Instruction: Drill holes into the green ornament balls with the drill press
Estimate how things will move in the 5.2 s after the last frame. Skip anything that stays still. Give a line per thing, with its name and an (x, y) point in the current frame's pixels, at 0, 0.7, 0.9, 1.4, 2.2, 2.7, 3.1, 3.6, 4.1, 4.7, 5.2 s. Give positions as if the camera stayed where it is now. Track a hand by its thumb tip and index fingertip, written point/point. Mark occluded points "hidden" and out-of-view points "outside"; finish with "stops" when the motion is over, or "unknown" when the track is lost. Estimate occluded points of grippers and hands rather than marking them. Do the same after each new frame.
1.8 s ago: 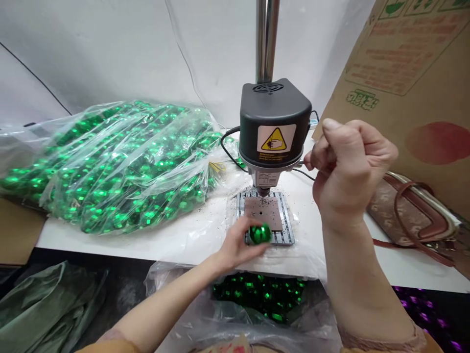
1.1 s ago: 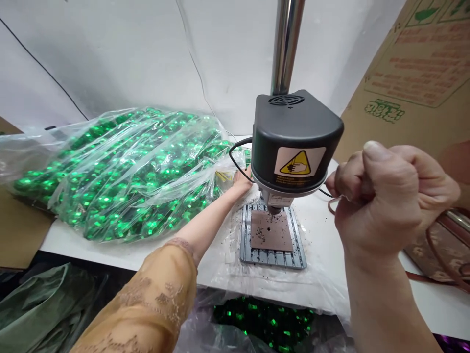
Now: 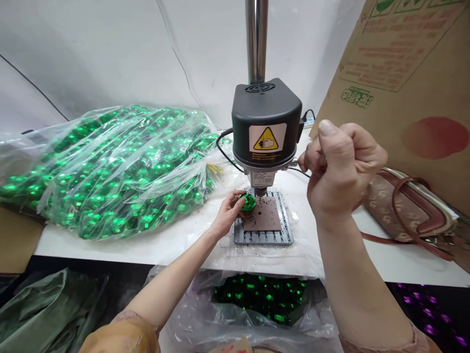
shiny green ornament ball: (248, 203) (257, 204) (259, 206) (261, 208) (261, 208) (261, 208) (261, 208) (265, 286) hidden hidden hidden
left hand: (246, 197)/(247, 193) (256, 201)/(253, 196) (261, 206)/(255, 198) (265, 215)/(259, 200) (266, 216)/(259, 201) (266, 215)/(259, 201) (266, 215)/(259, 201) (273, 301)/(265, 271) (195, 205)/(181, 195) (191, 185)/(194, 189) (230, 187)/(235, 183)
right hand: (324, 123)/(327, 165) (326, 123)/(329, 166) (326, 122)/(327, 166) (324, 134)/(330, 175) (313, 178)/(326, 205) (308, 188)/(323, 210) (311, 180)/(324, 208) (320, 122)/(326, 159) (319, 124)/(326, 161) (319, 124)/(324, 162) (321, 128)/(328, 166)

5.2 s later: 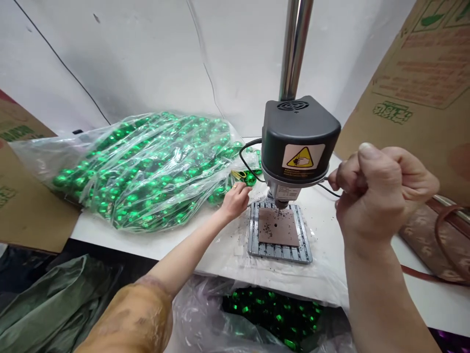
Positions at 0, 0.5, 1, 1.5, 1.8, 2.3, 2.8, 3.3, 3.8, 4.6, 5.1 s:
drill press feed lever: (329, 178) (328, 180) (332, 185) (335, 183) (335, 182) (334, 183) (330, 185) (330, 188) (328, 190) (331, 177) (332, 176)
shiny green ornament ball: (250, 178) (249, 176) (258, 207) (274, 215) (277, 218) (278, 220) (278, 219) (278, 219) (278, 220) hidden hidden
left hand: (246, 195)/(252, 191) (255, 177)/(253, 170) (256, 201)/(254, 195) (275, 217)/(270, 204) (282, 227)/(276, 209) (284, 228)/(277, 211) (285, 229)/(275, 212) (285, 229)/(275, 212) (285, 228)/(275, 212) (277, 273)/(277, 260) (245, 185)/(248, 179)
right hand: (361, 149)/(367, 188) (359, 151)/(359, 188) (362, 150)/(363, 189) (365, 149)/(365, 190) (365, 150)/(365, 191) (363, 151)/(366, 192) (356, 183)/(364, 216) (347, 199)/(357, 227) (338, 213)/(353, 237) (358, 133)/(365, 175) (363, 135)/(366, 177)

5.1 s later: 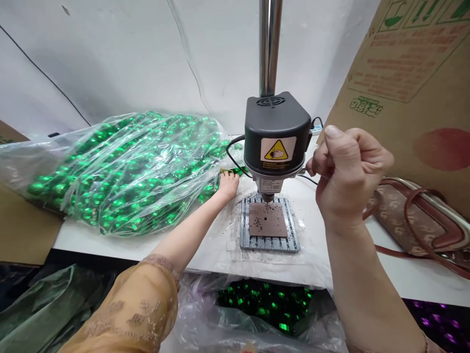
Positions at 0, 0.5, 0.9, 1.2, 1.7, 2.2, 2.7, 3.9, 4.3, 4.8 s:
drill press feed lever: (306, 168) (308, 171) (309, 171) (309, 172) (311, 173) (311, 174) (309, 178) (309, 170) (307, 170) (304, 166)
shiny green ornament ball: hidden (234, 184) (251, 209) (253, 206) (262, 208) (268, 214) (268, 214) (266, 214) (267, 314) hidden
left hand: (236, 183)/(238, 177) (236, 191)/(235, 178) (256, 219)/(253, 199) (251, 202)/(252, 196) (266, 215)/(262, 198) (273, 222)/(267, 205) (273, 221)/(266, 206) (272, 219)/(262, 206) (277, 306)/(272, 275) unknown
right hand: (329, 128)/(335, 167) (329, 131)/(333, 169) (330, 132)/(332, 171) (331, 133)/(333, 172) (331, 136)/(336, 174) (332, 137)/(335, 176) (331, 166)/(337, 200) (324, 133)/(333, 171) (327, 130)/(336, 166) (329, 130)/(334, 166)

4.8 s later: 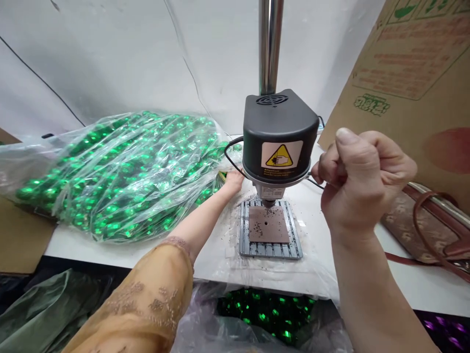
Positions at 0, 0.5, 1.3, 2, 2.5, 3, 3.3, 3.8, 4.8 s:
drill press feed lever: (311, 174) (314, 177) (319, 180) (319, 183) (317, 186) (313, 190) (316, 183) (315, 180) (314, 180)
shiny green ornament ball: hidden (235, 181) (263, 212) (269, 218) (269, 218) (269, 219) (267, 218) hidden hidden
right hand: (342, 133)/(347, 174) (345, 134)/(347, 177) (358, 132)/(348, 174) (344, 147)/(349, 188) (337, 190)/(346, 221) (325, 209)/(339, 233) (336, 154)/(348, 195) (343, 140)/(348, 180) (343, 143)/(344, 184)

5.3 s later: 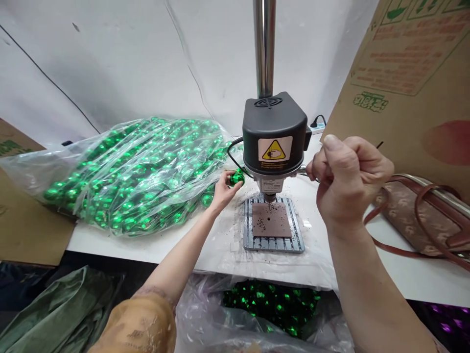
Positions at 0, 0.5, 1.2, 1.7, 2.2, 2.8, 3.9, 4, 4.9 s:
shiny green ornament ball: (237, 177) (261, 207) (271, 213) (271, 214) (271, 213) (269, 214) hidden hidden hidden
left hand: (243, 182)/(237, 175) (261, 207)/(257, 198) (275, 222)/(269, 206) stops
right hand: (326, 139)/(334, 176) (330, 137)/(334, 174) (332, 138)/(338, 175) (327, 171)/(341, 203) (321, 187)/(334, 212) (324, 147)/(335, 184) (327, 131)/(332, 168) (327, 132)/(332, 169) (331, 131)/(339, 170)

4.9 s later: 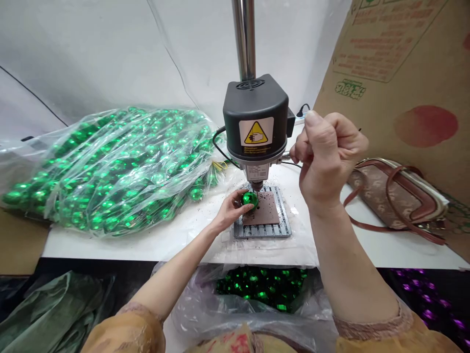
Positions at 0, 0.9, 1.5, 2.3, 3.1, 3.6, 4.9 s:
shiny green ornament ball: (250, 199) (259, 203) (259, 203) (253, 210) hidden hidden hidden
left hand: (254, 204)/(250, 191) (265, 211)/(258, 194) (265, 211)/(258, 195) (264, 218)/(254, 203) (216, 183)/(218, 176) (213, 178)/(216, 179) (96, 211)/(101, 215)
right hand: (309, 111)/(318, 152) (309, 150)/(321, 182) (301, 172)/(314, 195) (304, 112)/(313, 152) (306, 116)/(311, 153) (307, 117)/(313, 154) unknown

